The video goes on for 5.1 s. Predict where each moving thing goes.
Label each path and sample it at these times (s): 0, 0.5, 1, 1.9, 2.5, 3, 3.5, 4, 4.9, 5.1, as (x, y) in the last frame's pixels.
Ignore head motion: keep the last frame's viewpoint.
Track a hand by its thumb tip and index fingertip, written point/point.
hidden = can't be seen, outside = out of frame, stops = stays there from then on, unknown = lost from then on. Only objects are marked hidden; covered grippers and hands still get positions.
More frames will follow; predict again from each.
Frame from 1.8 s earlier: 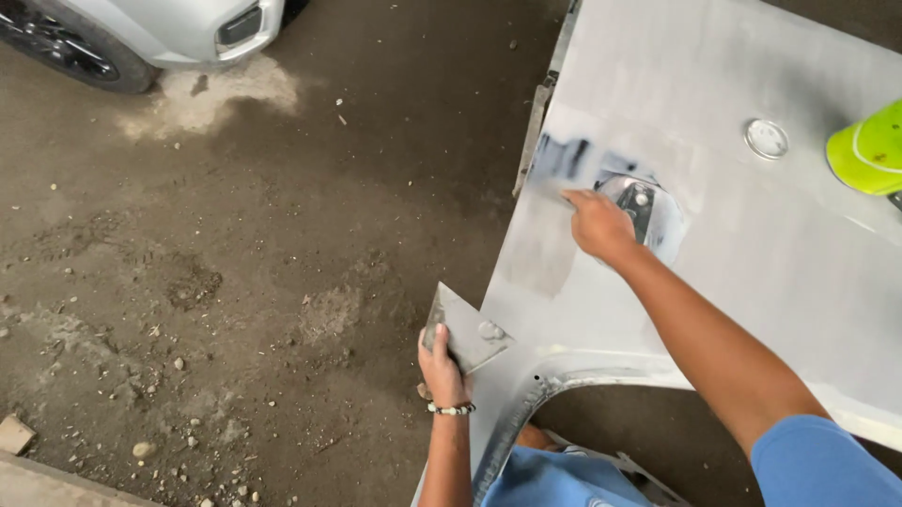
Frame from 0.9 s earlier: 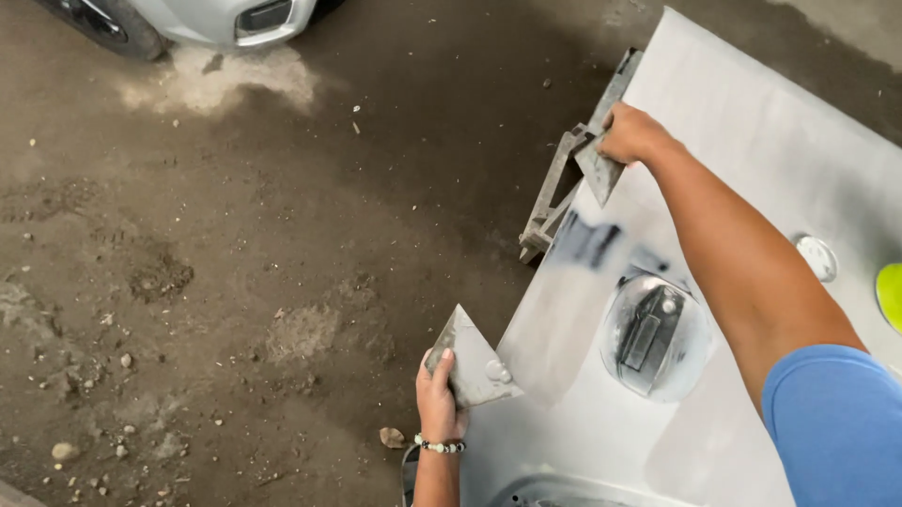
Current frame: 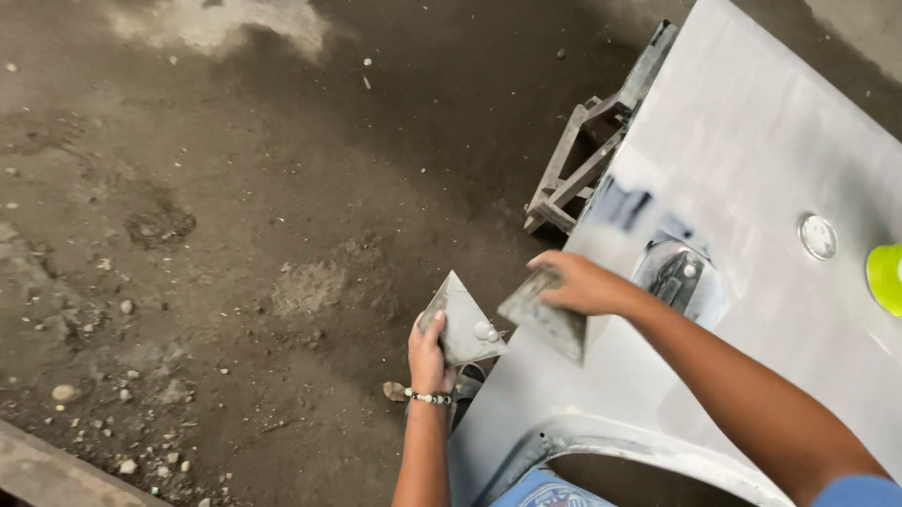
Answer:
triangular metal putty scraper: (461, 323) (486, 323) (536, 306) (518, 290) (507, 285) stops
dark stained metal putty scraper: (550, 313) (546, 413) (570, 347) (595, 181) (598, 182) (579, 226) (612, 202) (603, 177) (629, 187) (623, 187)
left hand: (440, 314)/(445, 307) (457, 318)/(459, 309) (523, 324)/(522, 306) (488, 293)/(501, 291) (477, 289)/(492, 287) stops
right hand: (543, 297)/(534, 268) (567, 409)/(563, 382) (586, 346)/(584, 322) (613, 189)/(598, 176) (619, 193)/(599, 175) (594, 245)/(579, 221) (628, 223)/(608, 205) (623, 190)/(603, 172) (645, 201)/(628, 183) (640, 199)/(621, 182)

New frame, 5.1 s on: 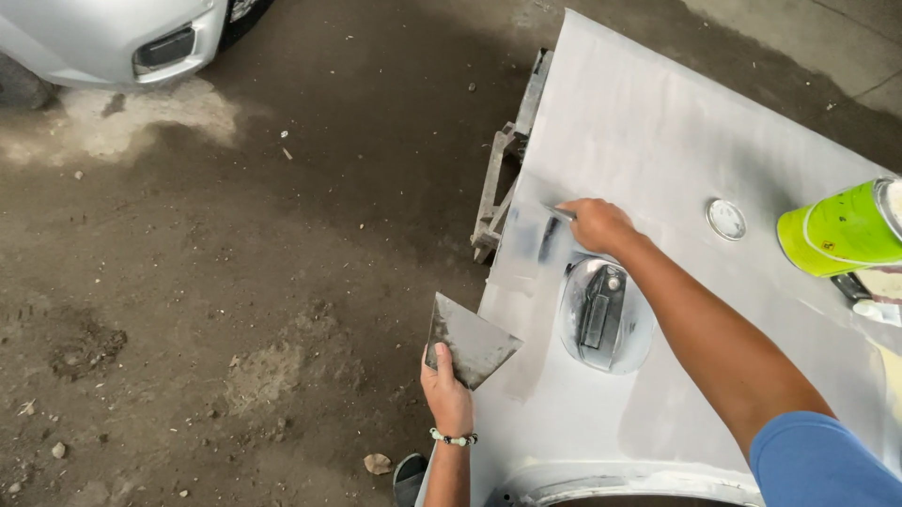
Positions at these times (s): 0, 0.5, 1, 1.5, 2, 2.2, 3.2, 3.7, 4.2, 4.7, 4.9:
triangular metal putty scraper: (468, 339) (474, 342) (472, 357) (476, 347) (488, 334) (490, 336) (480, 352) (481, 305) (478, 291) stops
dark stained metal putty scraper: (560, 214) (540, 250) (530, 323) (553, 207) (541, 225) (534, 250) (565, 252) (560, 188) (545, 184) (540, 210) (544, 191)
left hand: (437, 348)/(450, 337) (442, 349)/(454, 339) (440, 363)/(452, 351) (444, 355)/(455, 343) (481, 345)/(472, 327) (483, 351)/(471, 328) (465, 360)/(461, 348) (466, 310)/(463, 298) (462, 295)/(461, 286) stops
right hand: (578, 223)/(557, 209) (563, 267)/(540, 246) (553, 334)/(525, 311) (570, 222)/(551, 203) (561, 239)/(537, 222) (556, 265)/(531, 246) (586, 272)/(559, 253) (580, 201)/(558, 183) (564, 195)/(541, 183) (561, 220)/(534, 208) (563, 202)/(541, 189)

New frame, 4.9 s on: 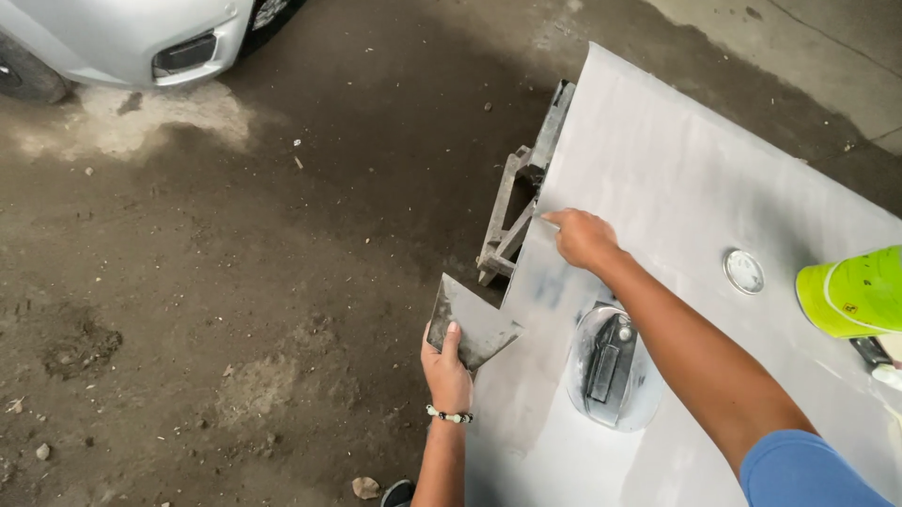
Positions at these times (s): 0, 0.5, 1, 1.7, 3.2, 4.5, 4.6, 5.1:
triangular metal putty scraper: (469, 323) (464, 331) (448, 375) (472, 420) (512, 361) (551, 342) (553, 340) (549, 322)
dark stained metal putty scraper: (547, 221) (528, 250) (516, 315) (568, 405) (585, 336) (635, 362) (641, 355) (605, 403)
left hand: (452, 326)/(452, 316) (447, 333)/(447, 322) (428, 379)/(428, 365) (454, 420)/(454, 400) (492, 356)/(488, 346) (531, 338)/(529, 330) (534, 335)/(534, 330) (531, 318)/(529, 311)
right hand: (566, 234)/(544, 218) (555, 269)/(529, 251) (544, 336)/(517, 314) (576, 417)/(566, 383) (603, 336)/(603, 328) (654, 362)/(647, 338) (660, 360)/(651, 339) (626, 398)/(611, 387)

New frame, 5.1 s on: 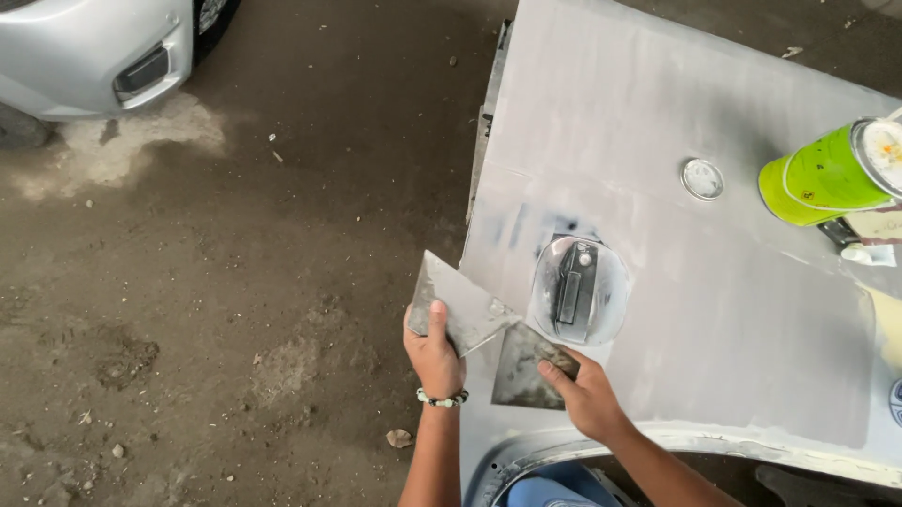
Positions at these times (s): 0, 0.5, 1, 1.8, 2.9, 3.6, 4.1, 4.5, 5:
triangular metal putty scraper: (455, 304) (443, 321) (414, 352) (401, 358) (390, 390) (401, 316) (405, 314) (390, 332) (368, 368)
dark stained metal putty scraper: (528, 369) (541, 345) (506, 180) (469, 292) (506, 343) (463, 206) (461, 205) (437, 276) (434, 331)
left hand: (435, 305)/(437, 296) (421, 320)/(422, 310) (391, 351)/(394, 341) (382, 360)/(383, 352) (369, 398)/(371, 382) (385, 318)/(388, 311) (387, 315)/(390, 308) (372, 333)/(377, 325) (346, 375)/(346, 362)
right hand: (545, 362)/(537, 352) (551, 340)/(562, 320) (501, 165)/(500, 139) (456, 280)/(453, 264) (507, 317)/(506, 292) (459, 186)/(457, 183) (452, 185)/(457, 193) (406, 260)/(405, 254) (440, 320)/(438, 301)

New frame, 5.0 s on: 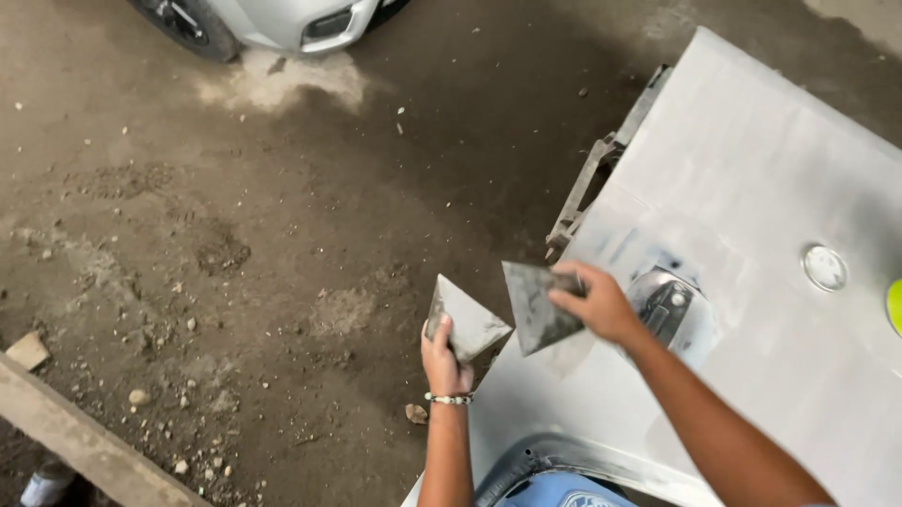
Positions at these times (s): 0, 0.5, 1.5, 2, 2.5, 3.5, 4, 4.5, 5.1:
triangular metal putty scraper: (464, 320) (488, 300) (544, 267) (532, 257) (528, 255) (516, 256) (525, 256) (522, 263) (511, 280)
dark stained metal putty scraper: (538, 306) (588, 379) (610, 256) (635, 191) (614, 184) (606, 175) (615, 172) (594, 225) (583, 236)
left hand: (444, 317)/(445, 308) (468, 296)/(466, 289) (526, 262)/(525, 257) (515, 251)/(514, 246) (510, 248)/(511, 244) (498, 250)/(499, 245) (508, 249)/(509, 245) (504, 255)/(506, 251) (495, 272)/(496, 267)
right hand: (550, 296)/(551, 282) (602, 357)/(597, 350) (629, 258)/(626, 240) (648, 202)/(643, 190) (622, 196)/(615, 181) (619, 185)/(608, 173) (629, 183)/(618, 171) (623, 242)/(599, 231) (607, 253)/(585, 234)

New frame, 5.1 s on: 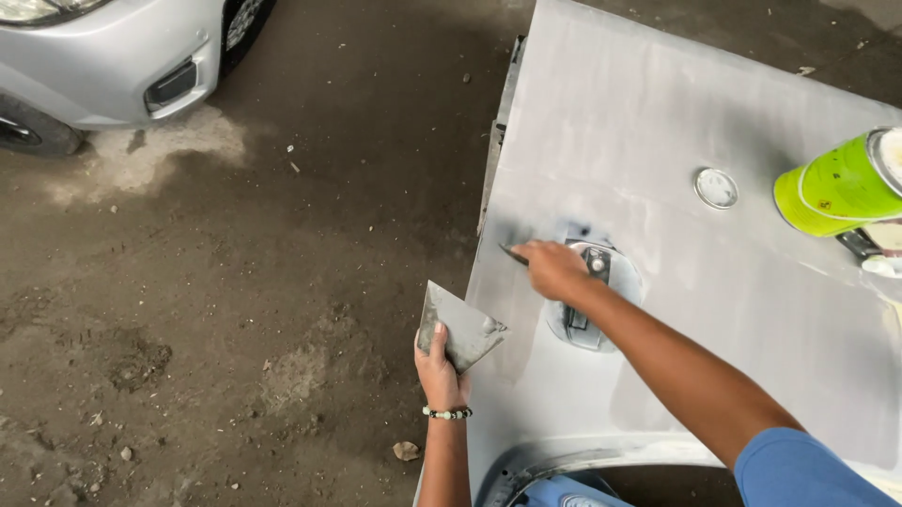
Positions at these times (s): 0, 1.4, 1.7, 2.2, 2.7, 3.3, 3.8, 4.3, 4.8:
triangular metal putty scraper: (457, 327) (479, 332) (468, 343) (450, 350) (469, 351) (548, 360) (603, 320) (609, 271) (612, 260)
dark stained metal putty scraper: (513, 253) (554, 375) (541, 237) (501, 346) (538, 427) (622, 392) (654, 367) (664, 338) (633, 308)
left hand: (437, 326)/(438, 317) (456, 334)/(454, 327) (447, 344)/(445, 338) (428, 351)/(428, 341) (447, 354)/(442, 345) (532, 353)/(524, 340) (585, 315)/(578, 307) (598, 273)/(591, 268) (604, 275)/(597, 263)
right hand: (542, 264)/(515, 249) (563, 378)/(559, 359) (556, 251)/(538, 231) (520, 350)/(499, 341) (549, 411)/(538, 388) (631, 389)/(615, 384) (678, 357)/(659, 348) (674, 335)/(662, 325) (644, 304)/(633, 295)

